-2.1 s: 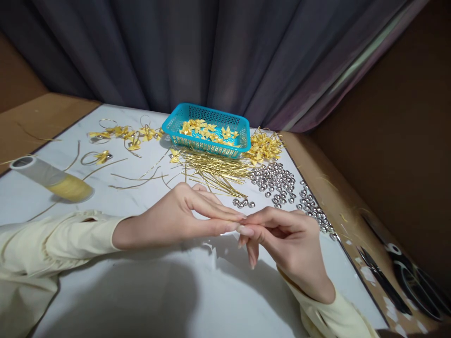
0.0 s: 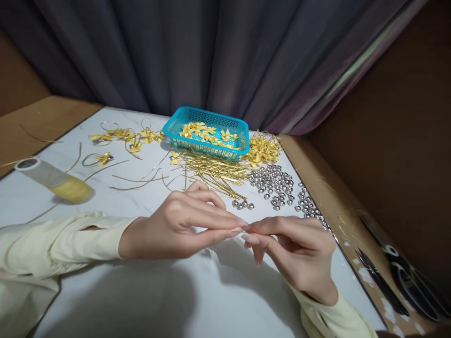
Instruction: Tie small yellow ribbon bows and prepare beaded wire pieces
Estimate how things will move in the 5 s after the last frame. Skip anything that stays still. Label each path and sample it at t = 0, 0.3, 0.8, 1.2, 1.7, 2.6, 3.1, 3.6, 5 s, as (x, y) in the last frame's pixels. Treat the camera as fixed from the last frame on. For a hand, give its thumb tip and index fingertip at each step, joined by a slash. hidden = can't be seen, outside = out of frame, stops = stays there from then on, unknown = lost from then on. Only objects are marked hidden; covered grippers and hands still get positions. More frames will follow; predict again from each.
thin sewing needle: (241, 231) (241, 231) (241, 231) (240, 231) (238, 232) (238, 232) (234, 231) (230, 235) (229, 237)
left hand: (236, 231)/(256, 234) (236, 230)/(257, 234) (234, 229)/(258, 234) (234, 228)/(250, 229) (234, 230)/(250, 230) (233, 229)/(252, 231) (228, 251)/(233, 259) (226, 251)/(232, 255) (224, 252)/(234, 257)
right hand: (246, 231)/(245, 241) (246, 233)/(245, 243) (246, 232)/(245, 241) (245, 232)/(244, 239) (243, 231)/(243, 241) (242, 231)/(242, 241) (242, 233)/(243, 244) (235, 238)/(234, 247) (233, 237)/(231, 243)

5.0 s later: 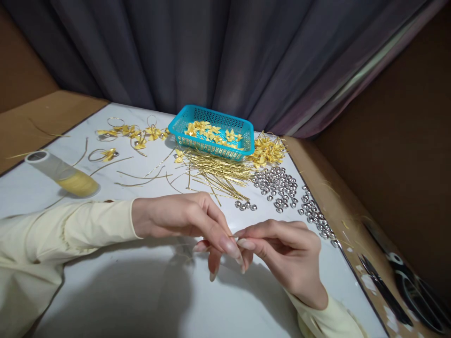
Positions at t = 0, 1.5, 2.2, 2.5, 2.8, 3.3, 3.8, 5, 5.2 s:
left hand: (230, 253)/(240, 258) (240, 256)/(231, 270) (240, 259)/(230, 269) (238, 258)/(228, 270) (239, 257)/(227, 270) (239, 259)/(226, 271) (238, 258)/(225, 272) (236, 256)/(222, 269) (235, 257)/(221, 271)
right hand: (238, 238)/(236, 244) (243, 245)/(242, 254) stops

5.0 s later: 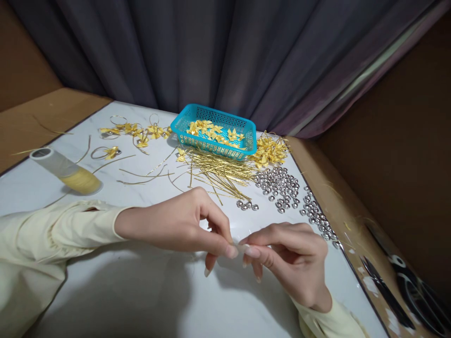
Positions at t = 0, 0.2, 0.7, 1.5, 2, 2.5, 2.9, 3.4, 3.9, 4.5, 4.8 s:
left hand: (239, 256)/(225, 268) (238, 256)/(224, 270) (240, 255)/(225, 269) (239, 253)/(233, 270) (242, 254)/(232, 265) (246, 255)/(235, 263) (249, 254)/(237, 262) (248, 251)/(234, 261) (250, 263)/(238, 260) (243, 234)/(239, 271) (242, 230)/(240, 273)
right hand: (245, 242)/(245, 256) (244, 242)/(244, 257) (243, 246)/(244, 258) (244, 243)/(246, 257) (244, 243)/(244, 257) (247, 240)/(244, 254) (247, 239)/(243, 252) (246, 241)/(245, 255) (249, 242)/(250, 261) (241, 252)/(246, 267) (241, 256)/(247, 268)

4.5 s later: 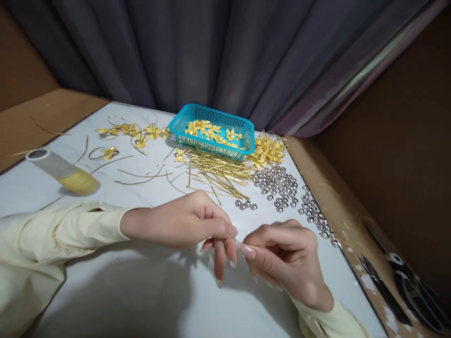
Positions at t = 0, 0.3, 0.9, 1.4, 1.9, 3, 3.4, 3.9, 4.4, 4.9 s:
thin sewing needle: (236, 242) (236, 241) (233, 242) (236, 242) (232, 236) (232, 234) (236, 235) (238, 237) (226, 241) (169, 249)
fine yellow thread: (232, 238) (230, 238) (230, 238) (233, 236) (230, 232) (229, 229) (231, 209) hidden hidden hidden
left hand: (239, 233)/(236, 270) (238, 229)/(237, 272) (237, 231)/(230, 265) (247, 230)/(235, 263) (245, 235)/(220, 248) (232, 223)/(221, 238) (235, 186)/(228, 203) (98, 145)/(96, 160) (3, 187)/(3, 217) (38, 210)/(65, 198)
right hand: (238, 251)/(243, 266) (237, 256)/(244, 267) (235, 251)/(242, 266) (238, 244)/(242, 262) (236, 241)/(241, 259) (234, 238)/(241, 253) (241, 238)/(247, 254) (243, 245)/(254, 254) (234, 254)/(244, 261) (185, 259)/(197, 274)

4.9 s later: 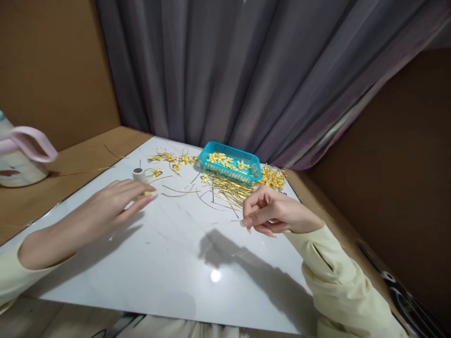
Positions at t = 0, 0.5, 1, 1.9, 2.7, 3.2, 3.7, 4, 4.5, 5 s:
thin sewing needle: (236, 221) (223, 215) (218, 212) (233, 210) (218, 203) (242, 197) (255, 199) (253, 199) (245, 201) (245, 205)
fine yellow thread: hidden (219, 220) (215, 217) (222, 220) (209, 204) (207, 197) (212, 198) (212, 199) (208, 199) hidden
left hand: (154, 201)/(156, 198) (219, 222)/(220, 229) (215, 224)/(214, 234) (215, 229)/(219, 238) (195, 206)/(200, 209) (167, 197)/(169, 201) (165, 197)/(162, 204) (166, 198)/(164, 206) (169, 194)/(168, 207) (165, 179)/(174, 190)
right hand: (245, 225)/(252, 230) (227, 218)/(238, 223) (220, 198)/(223, 212) (236, 213)/(242, 231) (217, 202)/(232, 215) (247, 196)/(249, 204) (254, 197)/(263, 208) (252, 198)/(260, 211) (244, 196)/(255, 213) (245, 202)/(255, 217)

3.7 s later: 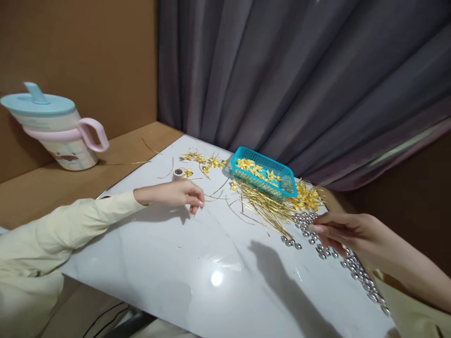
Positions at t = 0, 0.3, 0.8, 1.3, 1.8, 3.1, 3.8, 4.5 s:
thin sewing needle: (307, 226) (306, 227) (294, 226) (291, 229) (294, 230) (310, 241) (308, 236) (307, 241)
fine yellow thread: (255, 216) (254, 217) (249, 215) hidden hidden hidden hidden (305, 241)
left hand: (203, 205)/(199, 211) (203, 206)/(200, 213) (206, 202)/(202, 214) (206, 185)/(211, 198) (197, 184)/(193, 175) (199, 205)/(202, 213) (233, 194)/(238, 196) (314, 241)/(302, 258)
right hand: (310, 226)/(315, 239) (309, 227)/(312, 242) (300, 224)/(305, 243) (295, 228)/(302, 246) (297, 227)/(304, 245) (312, 238)/(315, 251) (311, 235)/(315, 249) (317, 245)/(308, 246)

